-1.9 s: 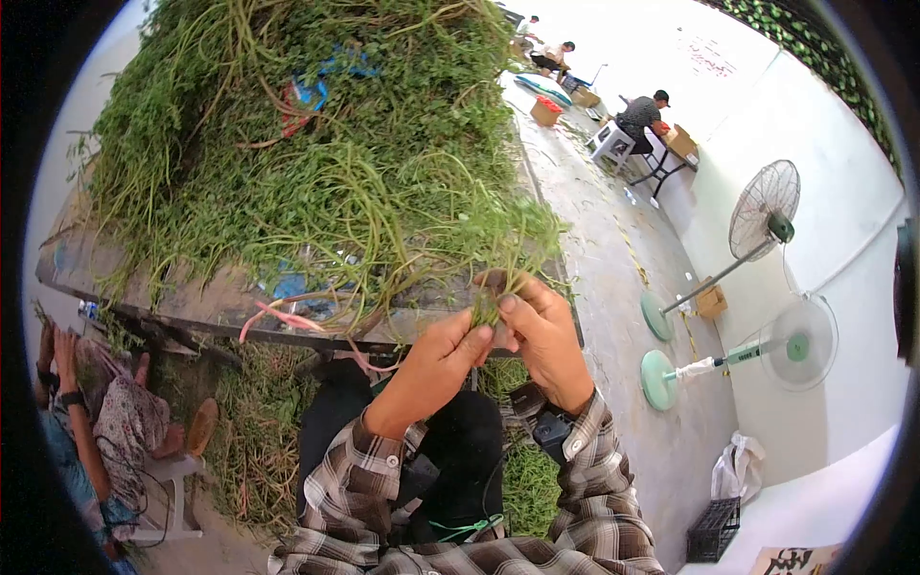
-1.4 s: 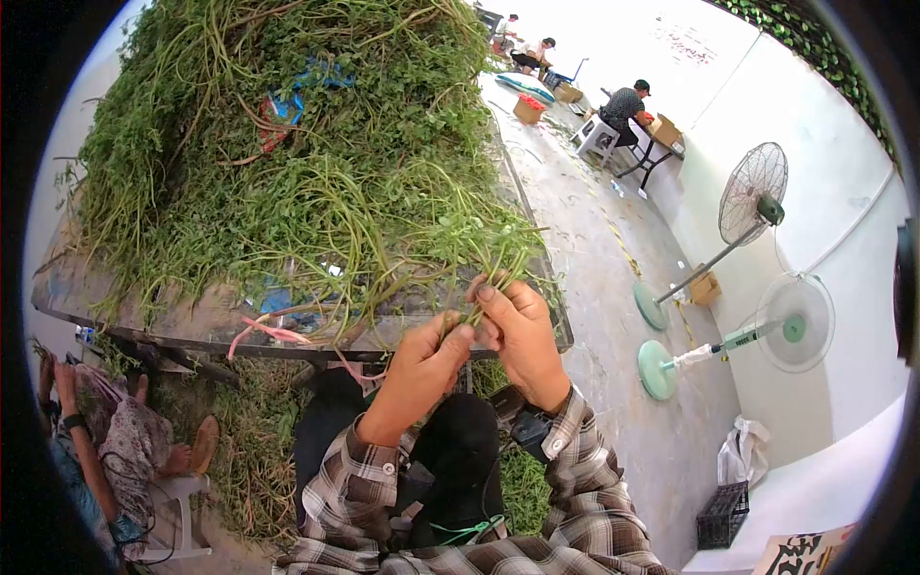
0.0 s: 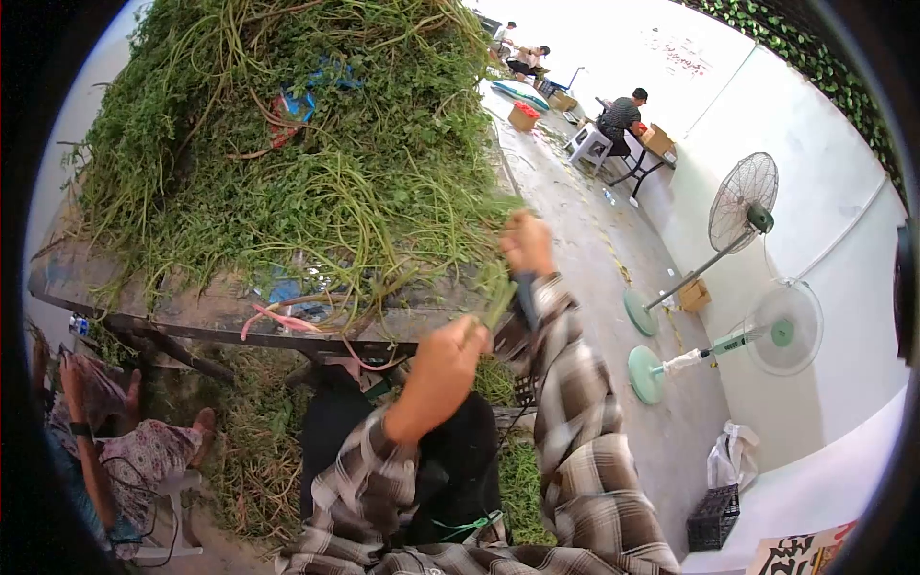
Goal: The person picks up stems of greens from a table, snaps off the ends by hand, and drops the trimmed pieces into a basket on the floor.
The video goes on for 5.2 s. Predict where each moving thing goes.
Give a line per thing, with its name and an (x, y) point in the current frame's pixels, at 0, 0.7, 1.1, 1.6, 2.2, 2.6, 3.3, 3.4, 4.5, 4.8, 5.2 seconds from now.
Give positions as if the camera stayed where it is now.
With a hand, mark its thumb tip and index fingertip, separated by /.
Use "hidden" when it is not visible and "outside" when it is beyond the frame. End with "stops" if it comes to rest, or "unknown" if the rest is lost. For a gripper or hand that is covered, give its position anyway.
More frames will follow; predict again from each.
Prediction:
leafy green sprig: (492, 309) (441, 284) (467, 306) (476, 311) (493, 324) (504, 330) (500, 348) (511, 345) (467, 350) (484, 332) (486, 323)
left hand: (474, 322)/(473, 342) (433, 299)/(446, 319) (463, 312)/(475, 334) (465, 316)/(474, 335) (487, 327)/(487, 354) (494, 337)/(490, 364) (509, 354)/(498, 374) (513, 358)/(502, 376) (457, 320)/(488, 316) (494, 337)/(503, 327) (482, 339)/(494, 347)
right hand: (507, 216)/(506, 224) (584, 303)/(580, 324) (595, 425)/(589, 437) (572, 480)/(567, 490) (577, 380)/(570, 372) (524, 319)/(524, 310) (522, 349)/(511, 327) (535, 336)/(529, 319) (486, 400)/(476, 395) (507, 370)/(501, 367) (556, 358)/(544, 361)

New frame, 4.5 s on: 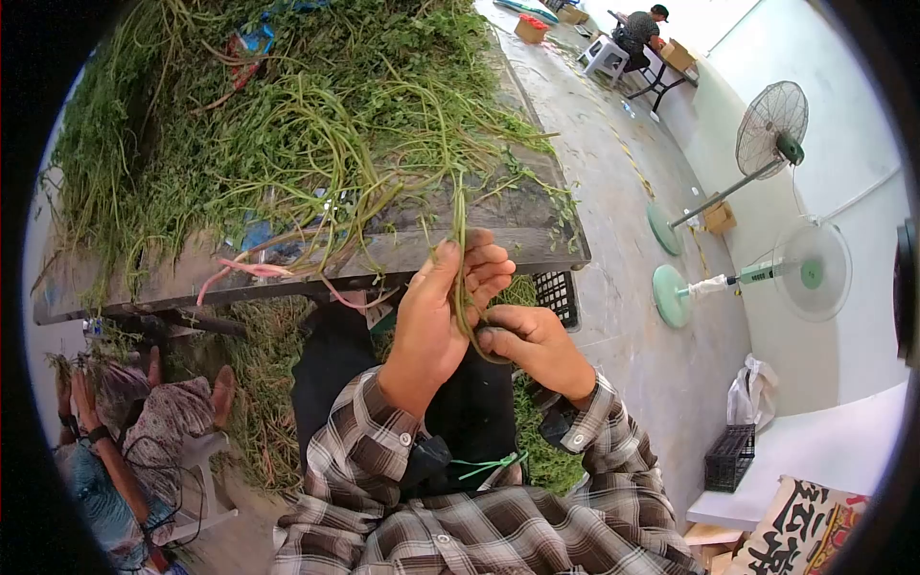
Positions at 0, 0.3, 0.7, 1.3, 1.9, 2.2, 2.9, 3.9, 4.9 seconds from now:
leafy green sprig: (461, 280) (483, 256) (485, 245) (532, 255) (573, 250) (528, 252) (569, 283) (541, 310) hidden
left hand: (445, 243)/(485, 236) (493, 262)/(507, 249) (480, 265)/(497, 273) (516, 286)/(523, 295) (434, 238)/(452, 242) (503, 282)/(508, 272) (443, 242)/(456, 249) (494, 276)/(492, 283) (494, 295)/(497, 277)
right hand: (488, 340)/(478, 334) (514, 302)/(506, 298) (574, 286)/(560, 290) (540, 251)/(521, 248) (576, 248)/(557, 249) (531, 277)/(517, 268) (565, 279)/(552, 283) (531, 327)/(523, 326) (617, 223)/(601, 221)

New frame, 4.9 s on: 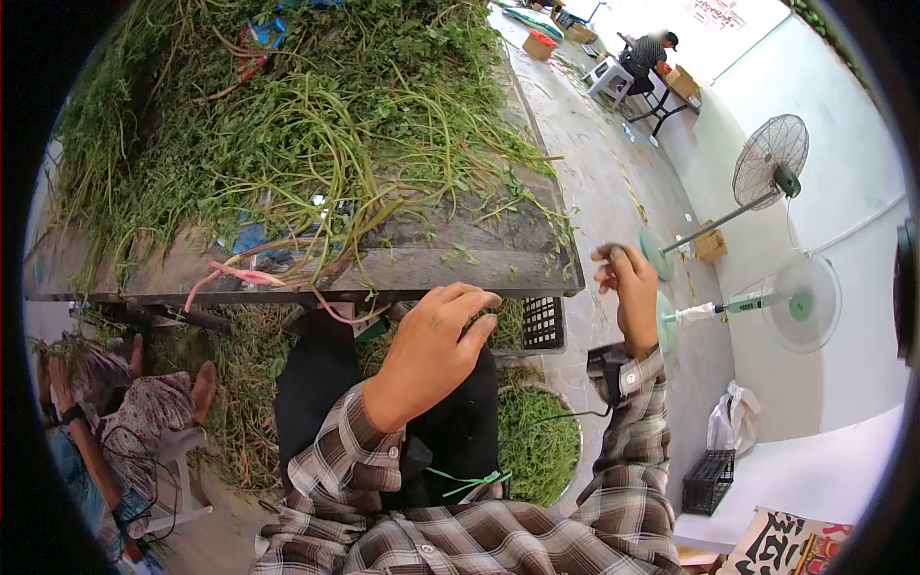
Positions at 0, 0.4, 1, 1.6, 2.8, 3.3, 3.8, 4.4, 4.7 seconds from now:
long forked green stem: (510, 154) (510, 154) (462, 157) (486, 45) (538, 58) (533, 282) (419, 292) (363, 261) (358, 259)
left hand: (489, 322)/(493, 303) (479, 315)/(482, 298) (480, 316)/(481, 302) (478, 313)/(480, 302) (388, 250)/(389, 217) (474, 327)/(466, 271) (472, 301)/(481, 316) (401, 248)/(432, 271) (391, 247)/(423, 271)
right hand: (614, 253)/(599, 250) (541, 162)/(545, 139) (493, 168)/(494, 160) (557, 30)/(555, 33) (665, 149)/(647, 172) (668, 272)/(659, 268) (630, 198)/(620, 140) (478, 345)/(467, 316) (492, 332)/(493, 318)

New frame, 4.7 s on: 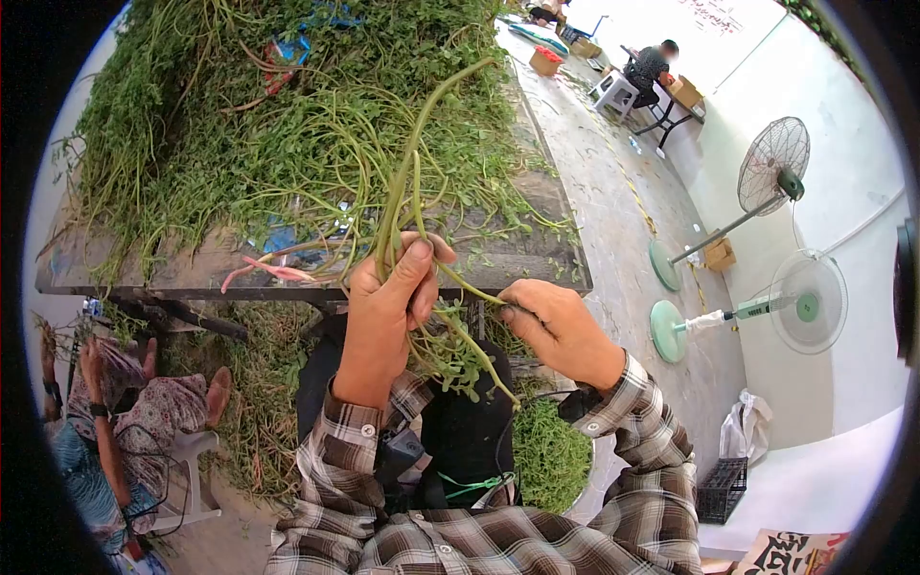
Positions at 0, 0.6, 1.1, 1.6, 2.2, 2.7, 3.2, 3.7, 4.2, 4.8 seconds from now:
long forked green stem: (395, 244) (344, 233) (371, 250) (415, 262) (380, 256) (375, 253) (356, 243) (386, 252) (372, 250) (454, 259)
left hand: (422, 238)/(448, 261) (376, 235)/(399, 251) (388, 232)/(412, 226) (424, 251)/(454, 267) (390, 239)/(422, 254) (385, 237)/(418, 254) (357, 230)/(388, 244) (397, 235)/(421, 247) (386, 231)/(412, 250) (475, 259)/(491, 285)
right hand: (508, 320)/(509, 309) (611, 261)/(604, 268) (512, 338)/(501, 308) (483, 347)/(484, 329) (552, 366)/(546, 360) (450, 346)/(448, 320) (491, 412)/(492, 400) (568, 412)/(571, 393) (480, 351)/(486, 347) (591, 348)/(579, 339)

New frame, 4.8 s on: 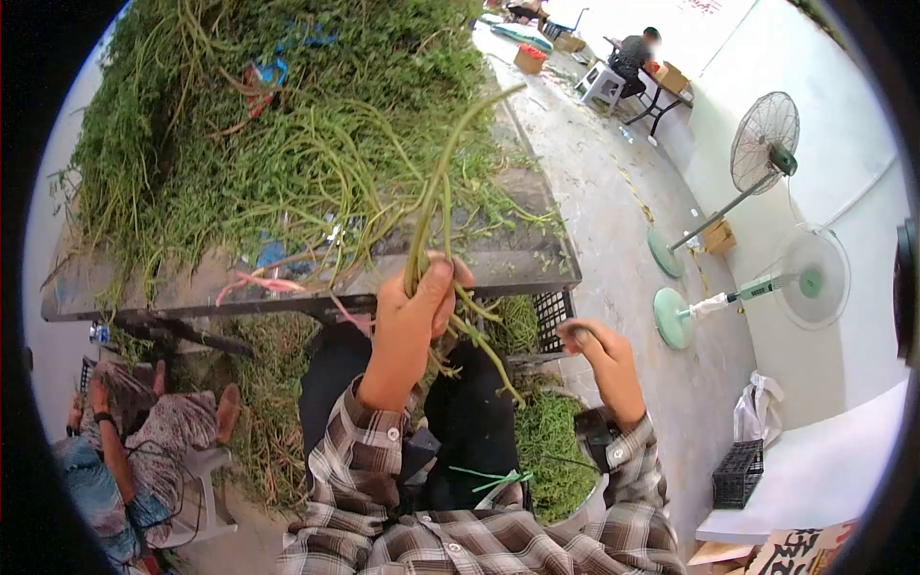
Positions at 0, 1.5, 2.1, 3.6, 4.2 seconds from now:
long forked green stem: (424, 259) (426, 260) (495, 234) (477, 255) (488, 281)
left hand: (443, 257)/(463, 281) (444, 260)/(480, 290) (465, 278)/(481, 293) (438, 259)/(452, 262) (465, 285)/(469, 267)
right hand: (578, 338)/(566, 330) (599, 193)/(585, 199) (538, 190)/(520, 210) (488, 283)/(470, 302) (516, 310)/(518, 305)

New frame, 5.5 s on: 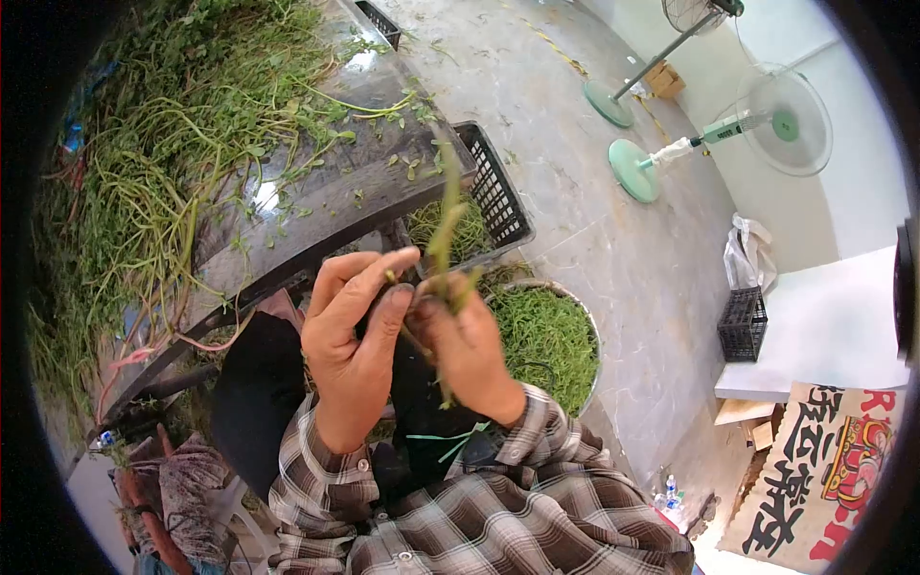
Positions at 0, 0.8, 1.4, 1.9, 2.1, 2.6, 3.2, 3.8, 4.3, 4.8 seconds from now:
curved branching greens with brown root: (175, 194) (175, 194) (182, 174) (177, 125) (179, 110) (183, 111) (176, 139) (167, 149) (176, 129) (186, 48)
left hand: (403, 290)/(400, 252) (260, 273)/(261, 235) (133, 301)/(130, 270) (137, 298)/(125, 265) (146, 287)/(127, 255) (148, 224)/(129, 196) (108, 235)/(98, 213) (108, 218)/(107, 218) (106, 223)/(109, 232) (195, 219)/(170, 219)
right hand: (426, 305)/(418, 285) (516, 144)/(511, 131) (192, 197)/(183, 183) (135, 116)/(137, 106) (131, 65)/(134, 62) (148, 66)/(148, 58) (126, 145)/(119, 140) (110, 192)/(119, 175) (156, 91)/(166, 86) unknown

